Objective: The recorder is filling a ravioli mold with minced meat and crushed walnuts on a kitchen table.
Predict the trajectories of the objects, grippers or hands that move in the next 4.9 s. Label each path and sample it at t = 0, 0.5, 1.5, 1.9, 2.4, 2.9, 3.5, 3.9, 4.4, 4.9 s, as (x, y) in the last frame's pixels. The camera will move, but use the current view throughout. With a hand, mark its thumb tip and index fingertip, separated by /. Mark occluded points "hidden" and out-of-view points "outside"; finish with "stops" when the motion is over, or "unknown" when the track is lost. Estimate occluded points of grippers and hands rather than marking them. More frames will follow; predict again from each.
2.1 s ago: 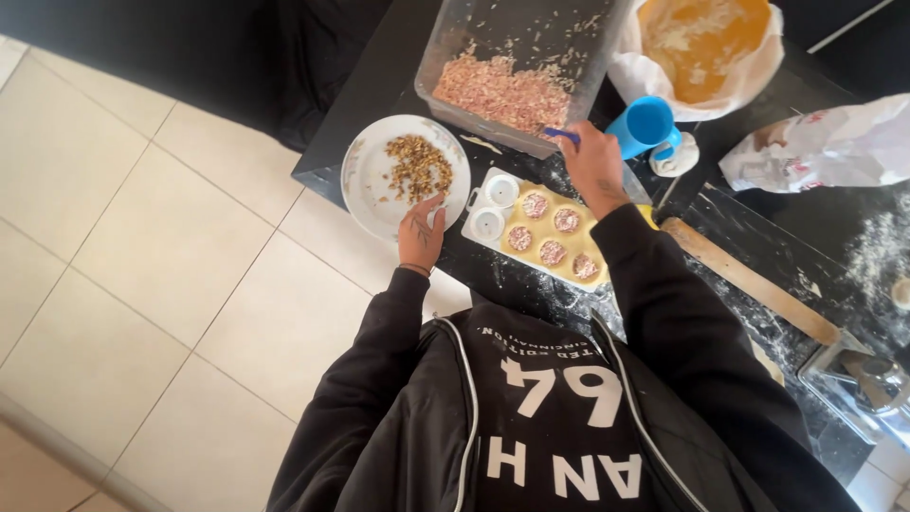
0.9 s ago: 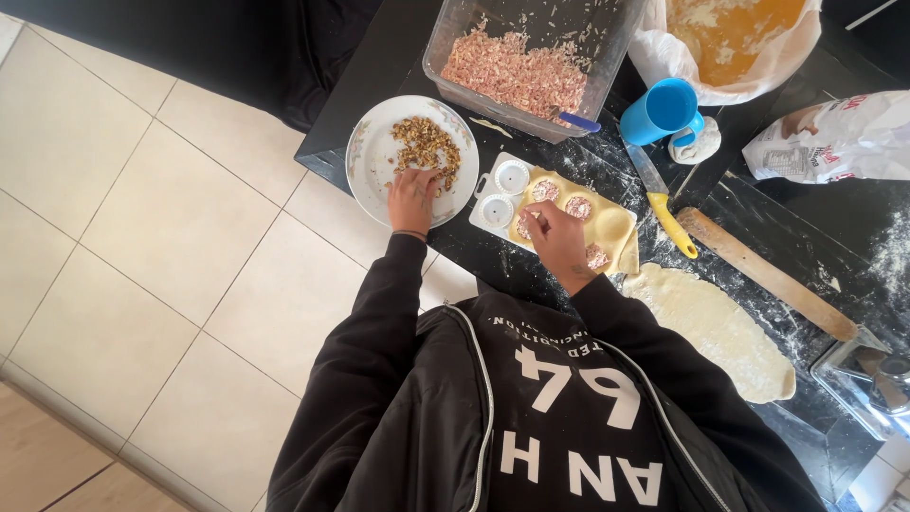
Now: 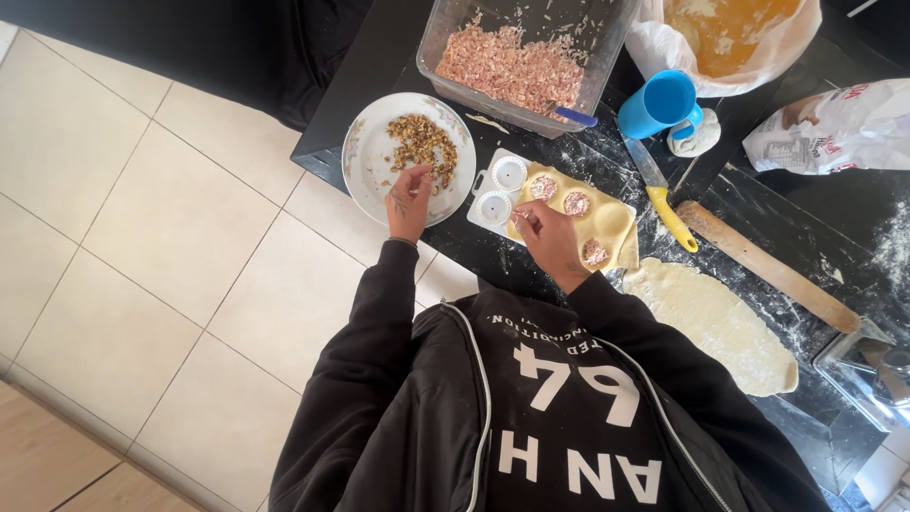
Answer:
left hand: (427, 178)/(428, 170) (490, 215)/(491, 209) (412, 201)/(406, 191) (419, 200)/(418, 193) (415, 194)/(414, 190) (413, 195)/(412, 190) (589, 243)/(591, 231) (597, 257)/(595, 245) stops
right hand: (514, 216)/(516, 213) (503, 224)/(504, 205) (507, 230)/(504, 227) (505, 229)/(501, 225) (513, 230)/(511, 226) (536, 230)/(533, 227) (614, 264)/(616, 262) (604, 270)/(608, 267) (596, 260)/(600, 258) (602, 255)/(605, 257)

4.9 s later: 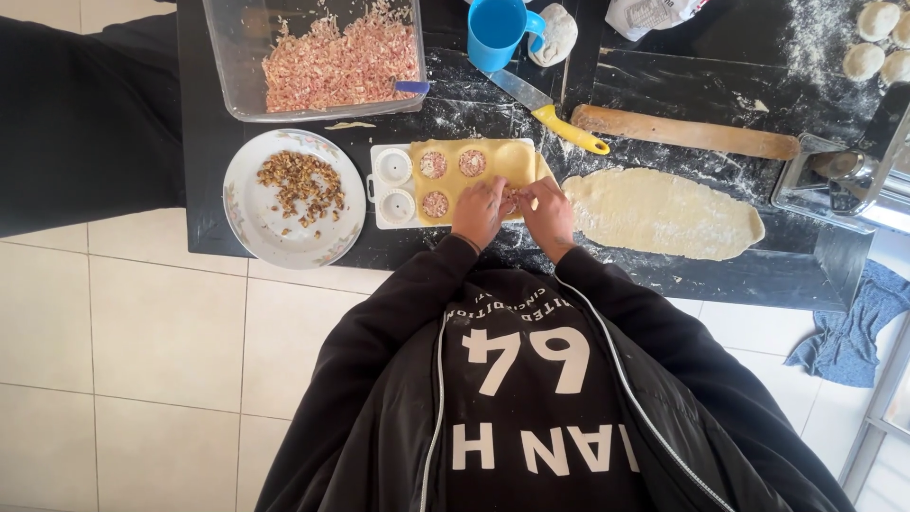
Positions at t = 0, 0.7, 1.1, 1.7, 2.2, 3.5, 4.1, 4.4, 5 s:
left hand: (513, 201)/(506, 186) (507, 216)/(503, 208) (507, 219)/(512, 195) (507, 221)/(508, 202) (505, 222)/(506, 186) (505, 217)/(504, 198) (504, 218)/(499, 212) (508, 218)/(506, 212) (496, 218)/(504, 200)
right hand: (520, 197)/(524, 198) (529, 218)/(522, 195) stops

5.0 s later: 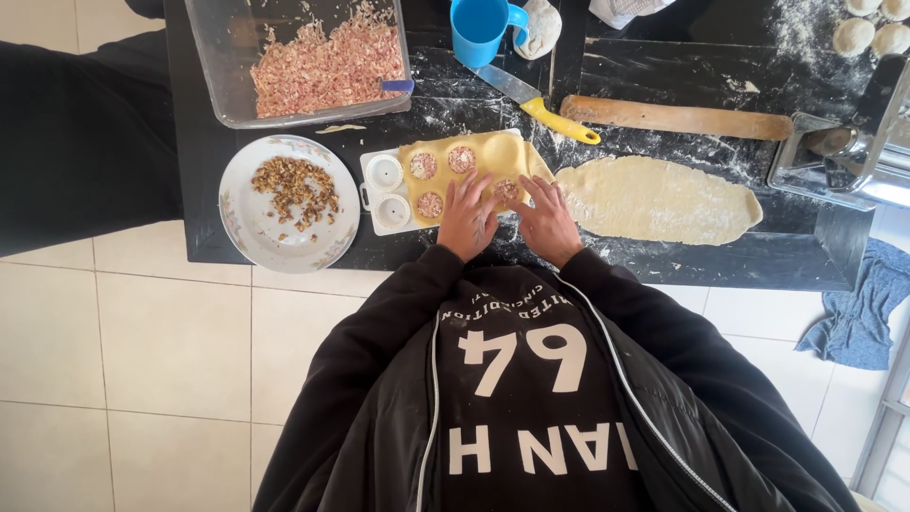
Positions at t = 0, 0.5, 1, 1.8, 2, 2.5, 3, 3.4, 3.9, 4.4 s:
left hand: (491, 216)/(499, 198) (490, 210)/(497, 189) (496, 212)/(502, 180) (500, 230)/(502, 187) (502, 227)/(501, 184) (489, 220)/(478, 173) (500, 224)/(507, 183) (495, 217)/(500, 174) (498, 219)/(510, 193) (499, 229)/(514, 194)
right hand: (525, 218)/(509, 202) (522, 217)/(509, 201) (518, 213)/(510, 184) (526, 209)/(518, 189) (527, 208)/(520, 189) (504, 220)/(496, 193) (513, 209)/(512, 190) (530, 207)/(523, 197) (527, 216)/(519, 202) (535, 212)/(524, 197)

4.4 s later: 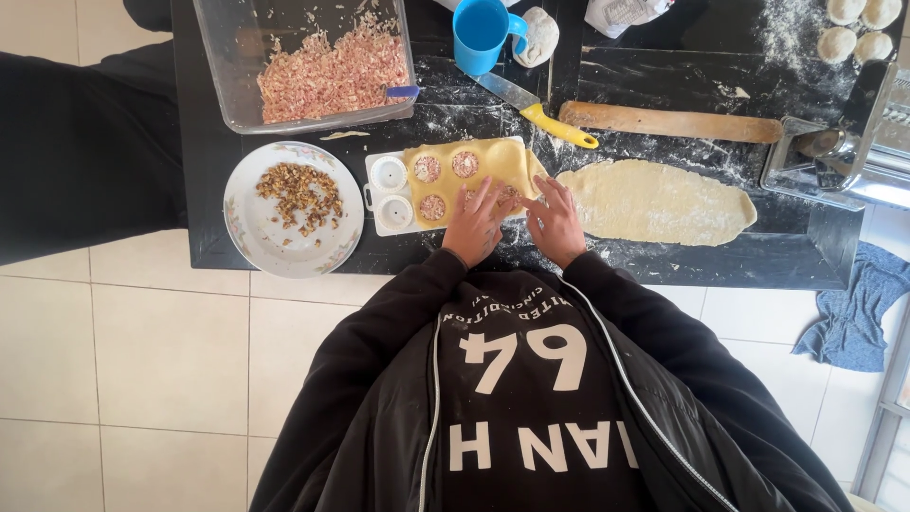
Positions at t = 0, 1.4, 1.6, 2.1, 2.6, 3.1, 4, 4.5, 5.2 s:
left hand: (497, 231)/(511, 197) (496, 227)/(501, 211) (497, 225)/(506, 208) (495, 221)/(500, 191) (496, 223)/(498, 193) (496, 226)/(501, 203) (502, 214)/(508, 185) stops
right hand: (532, 214)/(521, 200) (526, 220)/(518, 208) (527, 221)/(517, 207) (524, 216)/(518, 197) (520, 220)/(516, 194) (520, 217)/(512, 196) (526, 207)/(511, 183) (525, 209)/(515, 190) (525, 208)/(516, 196)

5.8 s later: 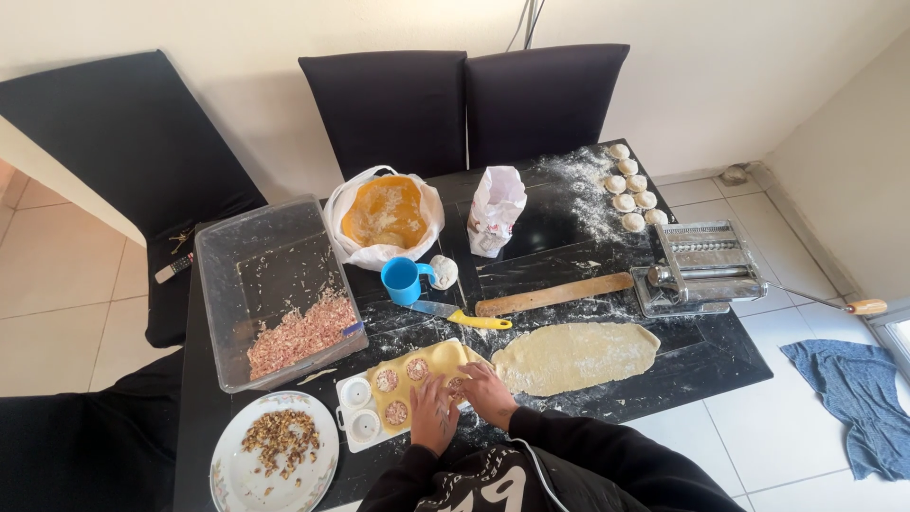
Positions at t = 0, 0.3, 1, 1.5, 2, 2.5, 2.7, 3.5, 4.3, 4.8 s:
right hand: (463, 393)/(460, 391) (459, 394)/(460, 390) (463, 393)/(461, 391) (458, 398)/(455, 394) (471, 400)/(466, 391) (484, 407)/(471, 390) (480, 409)/(462, 391) stops

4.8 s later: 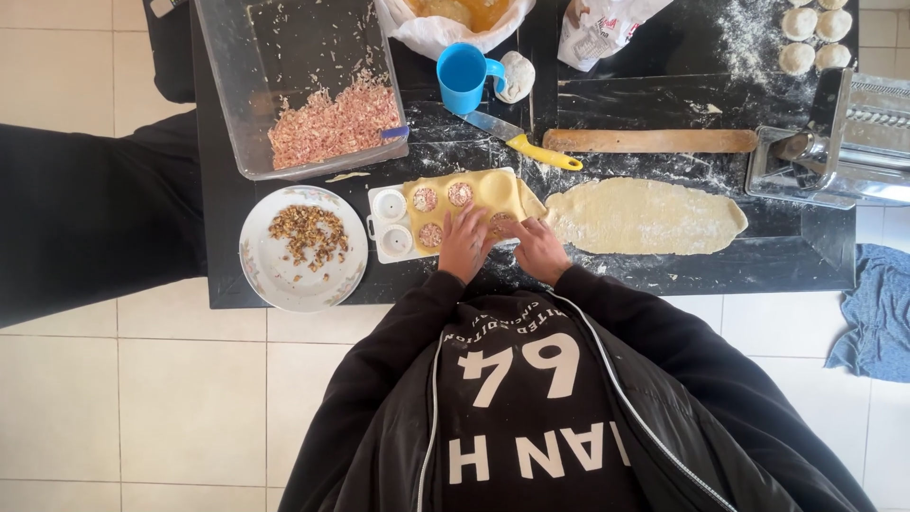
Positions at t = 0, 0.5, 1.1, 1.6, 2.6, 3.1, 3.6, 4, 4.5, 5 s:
blue-handled spoon: (388, 134) (388, 134) (388, 134) (388, 134) (388, 134) (388, 134) (380, 170) (362, 174) (364, 167) (378, 150)
dough sheet with filled pockets: (465, 210) (464, 211) (463, 213) (461, 214) (461, 213) (463, 221) (454, 249) stops
left hand: (494, 240)/(486, 229) (495, 241)/(488, 224) (498, 243)/(488, 231) (484, 235)/(492, 224) (497, 228)/(485, 234) (492, 233)/(493, 223) (384, 207)/(379, 200) (356, 213)/(360, 203) (376, 216)/(358, 197) (374, 217)/(352, 196)
right hand: (519, 245)/(501, 220) (520, 244)/(504, 221) (524, 238)/(511, 216) (524, 236)/(512, 215) (511, 234)/(507, 228) (511, 213)/(508, 202) (390, 170)/(393, 154) (367, 167)/(362, 160) (367, 138)/(369, 139) (402, 114)/(394, 123)

